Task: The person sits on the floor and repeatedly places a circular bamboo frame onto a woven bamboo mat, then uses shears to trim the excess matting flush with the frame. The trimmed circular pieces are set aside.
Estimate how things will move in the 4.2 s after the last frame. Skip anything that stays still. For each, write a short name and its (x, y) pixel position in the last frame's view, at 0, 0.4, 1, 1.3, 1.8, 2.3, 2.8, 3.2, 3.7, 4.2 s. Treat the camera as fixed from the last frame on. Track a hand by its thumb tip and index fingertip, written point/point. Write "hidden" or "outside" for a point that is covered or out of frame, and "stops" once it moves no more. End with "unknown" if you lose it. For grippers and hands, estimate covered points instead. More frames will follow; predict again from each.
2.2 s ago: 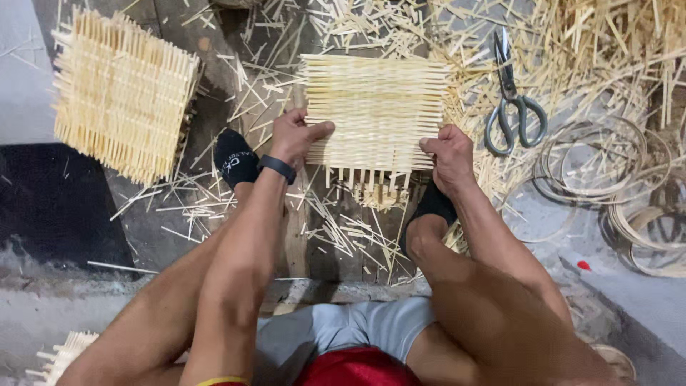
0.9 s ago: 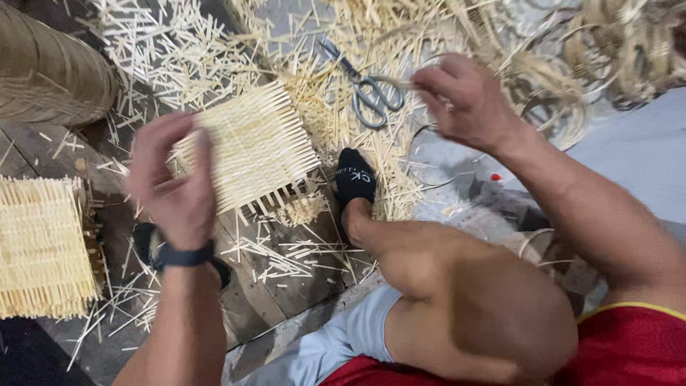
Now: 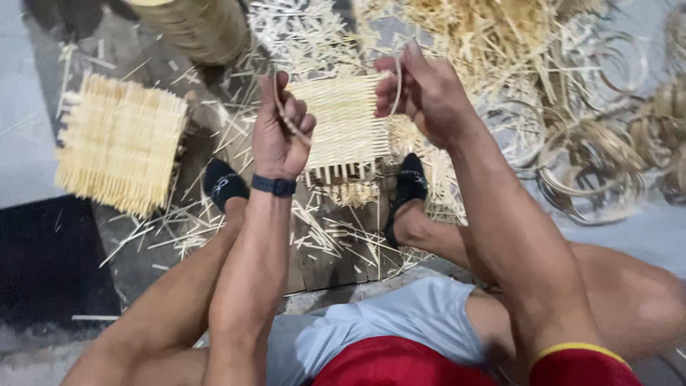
woven bamboo mat: (341, 123) (341, 123) (341, 123) (341, 123) (341, 123) (341, 123) (340, 109) (343, 104) (337, 126) (355, 127)
thin bamboo ring: (339, 96) (344, 131) (334, 115) (337, 128) (335, 129) (338, 130) (343, 129) (343, 128) (340, 138) (352, 131)
left hand: (267, 79)/(297, 82) (294, 85)/(296, 112) (295, 117)/(290, 110) (301, 134)/(294, 125) (299, 133)/(294, 126) (302, 133)/(297, 129) (333, 93)/(331, 88) (330, 90)/(331, 94) (330, 91)/(330, 101) (340, 155)/(341, 142)
right hand: (405, 50)/(383, 66) (384, 68)/(370, 94) (371, 108)/(374, 105) (371, 119)/(372, 113) (370, 118)/(372, 114) (373, 119)/(375, 114) (324, 173)/(327, 129) (328, 168)/(328, 132) (342, 94)/(354, 116) (476, 119)/(491, 120)

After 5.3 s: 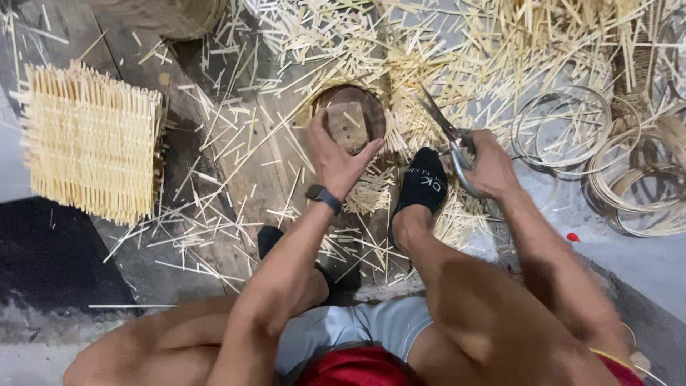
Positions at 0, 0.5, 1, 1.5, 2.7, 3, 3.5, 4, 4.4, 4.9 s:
thin bamboo ring: (348, 116) (346, 114) (348, 123) (344, 123) (345, 129) (344, 132) (337, 127) (343, 135) (337, 129) (343, 128)
metal shears: (453, 137) (422, 119) (422, 107) (410, 104) (411, 104) (413, 107) (409, 105) (399, 106) (406, 106) (436, 95)
round wooden mold with block base: (350, 119) (349, 115) (353, 124) (345, 125) (346, 130) (346, 134) (337, 129) (344, 136) (337, 130) (344, 130)
left hand: (373, 141)/(320, 105) (363, 146)/(334, 95) (356, 153)/(351, 98) (371, 144)/(345, 103) (367, 152)/(349, 99) (350, 165)/(362, 114) (366, 148)/(330, 102) (350, 165)/(365, 125) (357, 156)/(342, 105) (347, 132)/(321, 90)
right hand: (446, 157)/(465, 137) (432, 137)/(448, 129) (432, 124)/(449, 107) (421, 123)/(444, 102) (421, 119)/(443, 98) (431, 122)/(449, 109) (419, 124)/(443, 101) (413, 126)/(442, 99) (420, 126)/(441, 107) (444, 113)/(454, 106)

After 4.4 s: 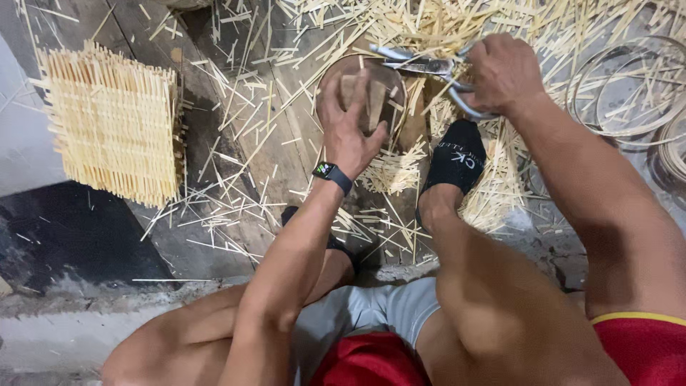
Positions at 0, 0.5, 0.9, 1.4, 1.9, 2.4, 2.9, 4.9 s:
thin bamboo ring: (361, 99) (369, 97) (383, 108) (384, 107) (380, 109) (384, 100) (398, 89) hidden
metal shears: (442, 68) (478, 51) (527, 21) stops
round wooden mold with block base: (362, 100) (370, 100) (384, 112) (384, 108) (380, 108) (384, 99) (403, 129) (418, 120)
left hand: (384, 128)/(367, 71) (373, 101)/(343, 54) (384, 63)/(376, 58) (371, 53)/(364, 60) (340, 93)/(335, 92) (362, 129)/(369, 130) (389, 106)/(377, 76) unknown
right hand: (457, 90)/(483, 65) (486, 73)/(499, 64) (421, 107)/(430, 95) (419, 111)/(427, 111) (419, 115)/(425, 108) (417, 118)/(425, 120) (386, 157)/(423, 98) (441, 138)/(442, 100)

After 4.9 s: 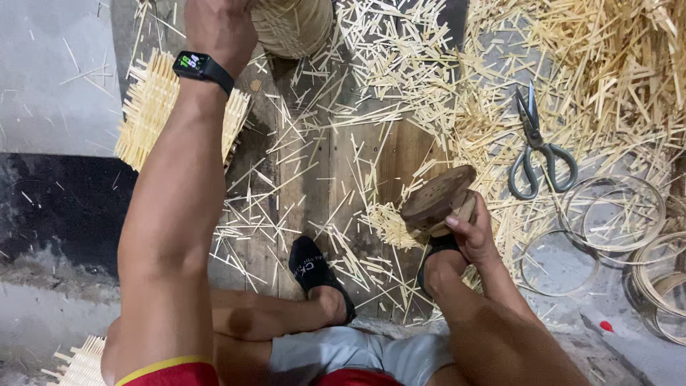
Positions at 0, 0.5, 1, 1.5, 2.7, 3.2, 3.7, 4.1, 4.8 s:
round wooden mold with block base: (441, 199) (443, 187) (437, 176) (409, 162) hidden hidden hidden hidden hidden
woven bamboo mat: (161, 113) (161, 113) (161, 113) (167, 103) (404, 168) (408, 170) (418, 191) stops
thin bamboo ring: hidden hidden hidden hidden hidden hidden hidden (614, 223) (641, 211)
bunch of bamboo rings: (615, 213) (615, 213) (615, 213) (615, 213) (615, 213) (615, 213) (615, 213) (630, 231) (662, 229)
right hand: (454, 219)/(458, 188) (461, 196)/(446, 179) (465, 185)/(453, 176) (451, 168)/(438, 184) (467, 170)/(451, 171) (444, 185)/(448, 174) (573, 229)/(584, 224) (584, 257)/(586, 252) (607, 241)/(614, 230)

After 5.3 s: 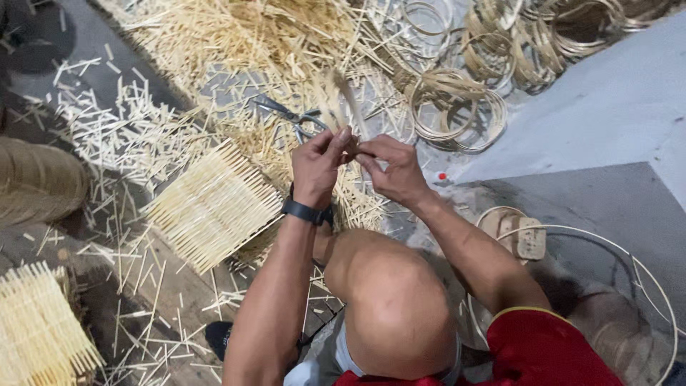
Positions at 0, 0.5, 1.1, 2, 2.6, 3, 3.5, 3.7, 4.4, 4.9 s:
thin bamboo ring: (334, 105) (327, 152) (240, 207) (149, 187) (200, 216) (196, 203) (224, 190) (221, 192) (225, 194) (225, 197)
bunch of bamboo rings: (341, 103) (470, 59) hidden hidden hidden hidden hidden hidden hidden hidden
left hand: (344, 132)/(350, 135) (323, 134)/(313, 142) (185, 192)/(189, 179) (53, 222)/(89, 211) (130, 196)/(139, 223) (120, 194)/(139, 211) (189, 212)/(183, 209) (187, 215)/(181, 212) (191, 214)/(185, 212) (191, 206)/(185, 205)
right hand: (363, 156)/(360, 150) (443, 101)/(435, 86) (204, 189)/(194, 170) (187, 128)/(188, 153) (191, 148)/(222, 167) (205, 157)/(225, 165) (246, 163)/(246, 156) (246, 167)/(247, 160) (249, 167)/(251, 160) (239, 183)/(238, 165)

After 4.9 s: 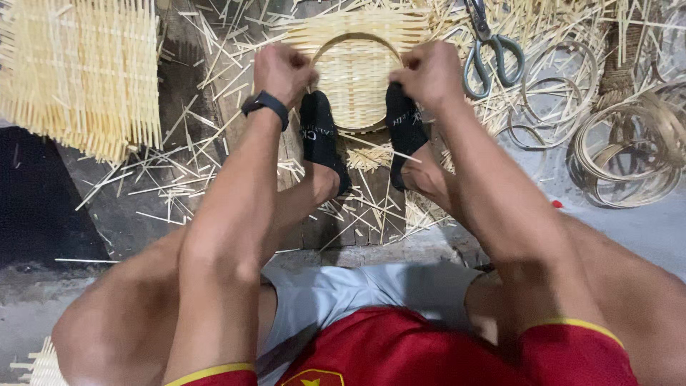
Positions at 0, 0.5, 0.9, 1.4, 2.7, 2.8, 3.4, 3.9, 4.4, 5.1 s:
metal shears: (485, 38) (485, 38) (485, 38) (481, 39) (438, 80) (420, 73) (426, 74) (409, 70) (417, 72) (403, 68)
round wooden mold with block base: hidden hidden hidden hidden (366, 66) (367, 65) (369, 74) (368, 78) (360, 80) (363, 81)
woven bamboo mat: (356, 71) (374, 64) (360, 97) (363, 80) (362, 24) (360, 22) (350, 33) (356, 34) (346, 38) (352, 37)
thin bamboo ring: (355, 83) (365, 80) (358, 89) (360, 80) (364, 65) (364, 62) (364, 72) (364, 76) stops
left hand: (314, 65)/(309, 58) (354, 34)/(354, 28) (355, 29)/(348, 42) (366, 52)/(352, 28) (394, 101)/(343, 37) (394, 91)/(338, 38) (372, 108)/(363, 41) (379, 106)/(350, 50) (353, 118)/(372, 63) (372, 116)/(364, 61)
right hand: (383, 82)/(395, 60) (335, 135)/(334, 87) (364, 29)/(375, 56) (486, 7)/(499, 29) (438, 93)/(463, 69) (435, 91)/(459, 72) (437, 82)/(456, 79) (432, 85)/(453, 72) (431, 82)/(448, 76) (424, 81)/(447, 70)

